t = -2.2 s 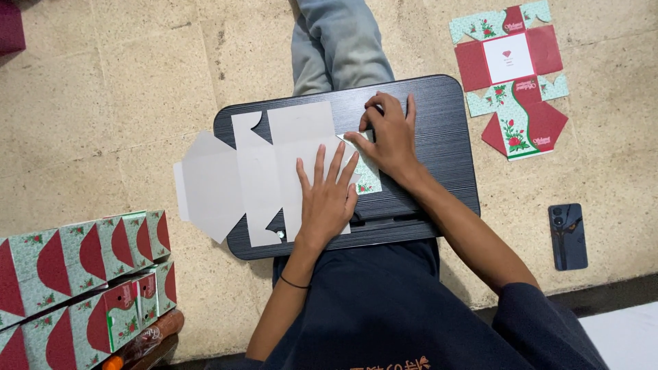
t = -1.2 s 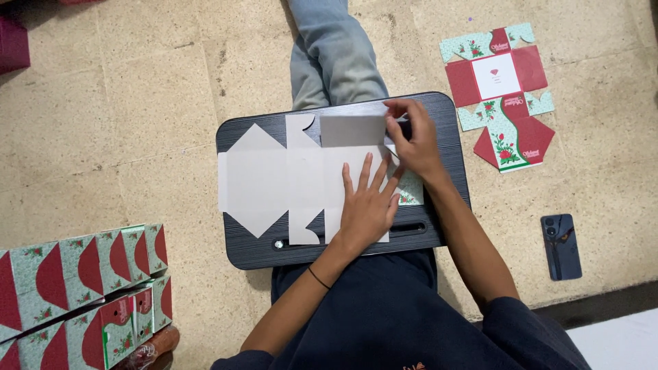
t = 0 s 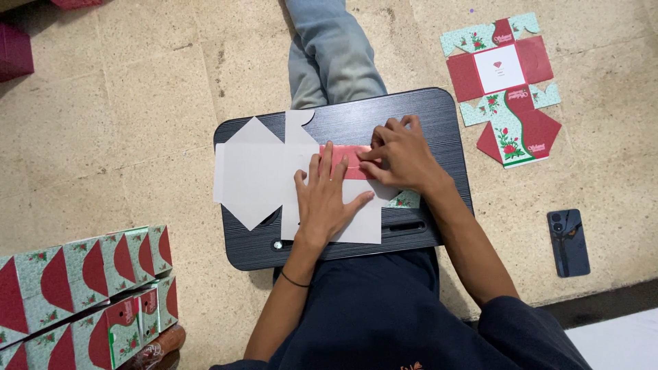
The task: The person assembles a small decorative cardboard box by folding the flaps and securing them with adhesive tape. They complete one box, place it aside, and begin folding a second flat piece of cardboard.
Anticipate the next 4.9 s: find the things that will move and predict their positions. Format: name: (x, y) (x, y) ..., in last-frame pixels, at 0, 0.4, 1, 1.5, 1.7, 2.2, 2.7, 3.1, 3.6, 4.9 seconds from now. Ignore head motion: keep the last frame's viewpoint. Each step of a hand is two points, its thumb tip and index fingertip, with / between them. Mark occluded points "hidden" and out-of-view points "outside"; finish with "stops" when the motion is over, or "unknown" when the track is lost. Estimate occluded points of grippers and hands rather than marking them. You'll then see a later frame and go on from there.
red and mint floral cardboard box: (317, 178) (316, 176) (310, 173) (305, 173) (308, 176) (307, 174) (306, 172) (305, 171) (318, 166) (352, 164)
left hand: (375, 193)/(347, 158) (331, 217)/(328, 177) (324, 232)/(333, 191) (336, 243)/(332, 187) (337, 243)/(335, 191) (328, 202)/(324, 194) (326, 185)/(316, 163) (330, 183)/(316, 163) (310, 193)/(305, 163) (330, 190)/(315, 173)
right hand: (362, 164)/(361, 159) (427, 156)/(426, 147) (379, 211)/(371, 200) (364, 205)/(363, 188) (366, 207)/(364, 190) (385, 178)/(367, 182) (364, 183)/(370, 147) (337, 185)/(360, 153) (368, 174)/(376, 151) (345, 194)/(361, 165)

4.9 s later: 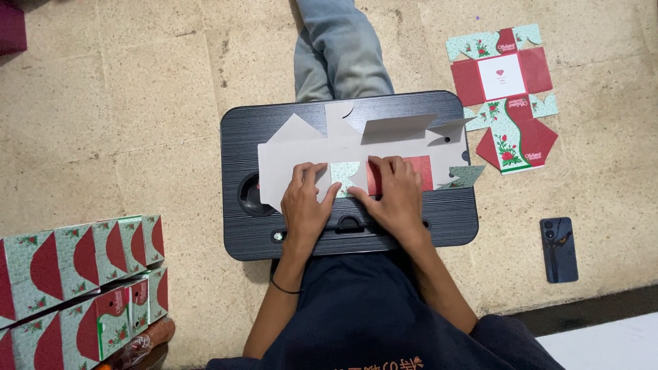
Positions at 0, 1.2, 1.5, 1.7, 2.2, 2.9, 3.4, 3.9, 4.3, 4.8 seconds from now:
red and mint floral cardboard box: (362, 159) (370, 159) (370, 158) (370, 158) (369, 162) (402, 163) (401, 161) (399, 154) (396, 151) (391, 149)
left hand: (339, 184)/(325, 166) (342, 198)/(358, 102) (342, 196)/(361, 102) (341, 188)/(351, 135) (349, 189)/(344, 164) (329, 239)/(327, 194) (336, 218)/(332, 195) (312, 205)/(326, 194) (318, 198)/(315, 194) (319, 191)/(302, 191)
right hand: (353, 189)/(370, 161) (350, 192)/(348, 189) (351, 192)/(349, 188) (351, 191)/(357, 183) (351, 192)/(346, 174) (380, 188)/(380, 170) (369, 190)/(359, 172) (363, 190)/(353, 176) (357, 199)/(349, 188) (347, 191)/(353, 187)

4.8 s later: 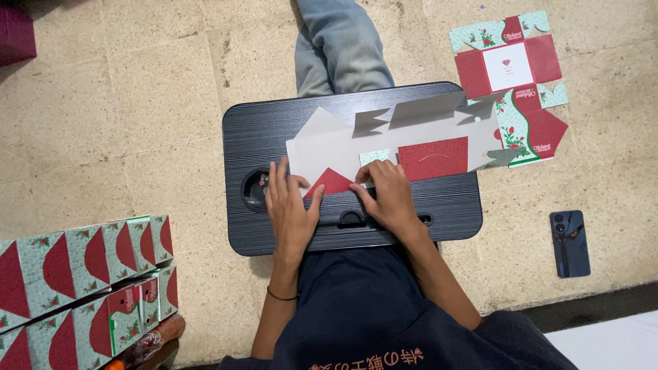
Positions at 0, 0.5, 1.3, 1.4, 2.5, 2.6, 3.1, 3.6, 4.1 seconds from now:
red and mint floral cardboard box: (395, 143) (401, 145) (406, 144) (406, 144) (409, 142) (410, 143) (411, 142) (413, 142) (406, 146)
left hand: (323, 186)/(306, 187) (322, 183)/(300, 158) (311, 178)/(306, 162) (312, 180)/(305, 146) (317, 191)/(325, 149) (321, 186)/(327, 150) (355, 158)/(353, 130) (354, 159)/(355, 129) (313, 138)/(317, 136)
right hand: (351, 186)/(357, 181) (351, 184)/(357, 180) (353, 191)/(336, 188) (352, 191)/(336, 187) (353, 191)/(338, 185) (353, 190)/(338, 185) (349, 189)/(345, 183) (357, 184)/(344, 181) (362, 187)/(345, 177)

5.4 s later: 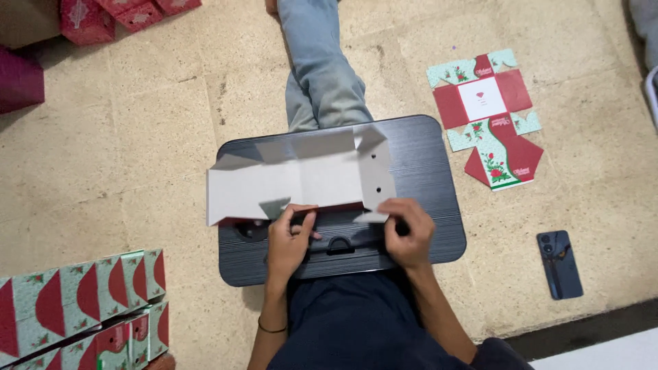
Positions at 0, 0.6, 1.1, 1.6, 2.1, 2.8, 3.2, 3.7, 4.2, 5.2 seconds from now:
red and mint floral cardboard box: (302, 180) (297, 187) (292, 190) (289, 185) (287, 183) (299, 184) (298, 182) (297, 178) (303, 167) (295, 169)
left hand: (311, 214)/(313, 209) (321, 213)/(319, 223) (321, 217)/(321, 226) (319, 215)/(317, 219) (322, 215)/(317, 219) (280, 223)/(263, 215) (285, 220)/(255, 208) (284, 218)/(266, 204) (292, 210)/(290, 203) (301, 207)/(299, 201)
right hand: (390, 209)/(376, 208) (373, 207)/(368, 206) (366, 213)/(356, 211) (366, 216)/(362, 199) (360, 216)/(357, 206) (380, 206)/(379, 212) (375, 204)/(376, 210) (371, 202)/(372, 207) (377, 193)/(370, 194) (368, 193)/(363, 192)

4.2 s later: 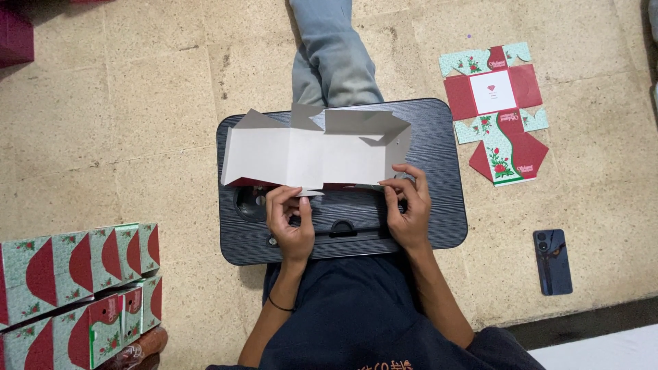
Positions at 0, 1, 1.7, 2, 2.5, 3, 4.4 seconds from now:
red and mint floral cardboard box: (316, 152) (307, 154) (289, 153) (289, 155) (291, 151) (293, 157) (298, 155)
left hand: (302, 196)/(300, 189) (311, 194)/(309, 188) (317, 192)/(315, 187) (316, 194)/(317, 190) (310, 193)/(308, 180) (311, 192)/(306, 190) (307, 194)/(310, 184)
right hand: (390, 184)/(383, 185) (380, 184)/(375, 182) (354, 187)/(347, 187) (353, 189)/(347, 189) (357, 190)/(349, 186) (356, 190)/(350, 190) (354, 193)/(350, 196)

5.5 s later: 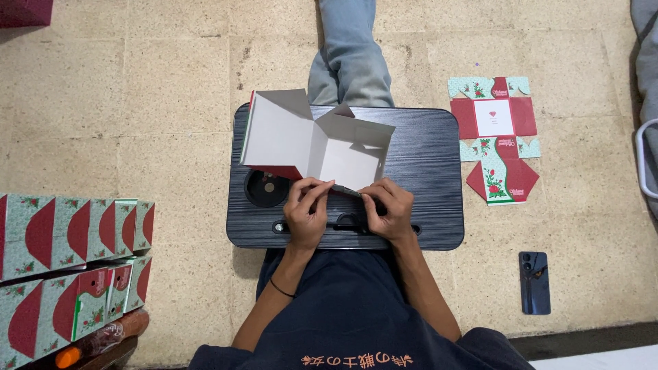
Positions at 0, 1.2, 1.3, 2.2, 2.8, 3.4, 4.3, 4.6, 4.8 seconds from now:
red and mint floral cardboard box: (319, 144) (339, 140) (336, 130) (344, 134) (353, 132) (384, 120) (362, 145) (370, 143) (372, 140)
left hand: (325, 185)/(334, 180) (333, 186)/(328, 179) (333, 186)/(327, 177) (343, 202)/(304, 165) (326, 198)/(327, 173) (380, 201)/(383, 175) (345, 187)/(347, 186) (343, 182)/(341, 183) (341, 181)/(339, 183)
right hand: (362, 191)/(358, 194) (394, 173)/(415, 152) (387, 173)/(411, 148) (357, 207)/(358, 187) (365, 200)/(355, 199) (406, 179)/(438, 164) (376, 187)/(368, 184) (374, 187)/(376, 184) (378, 186)/(382, 181)

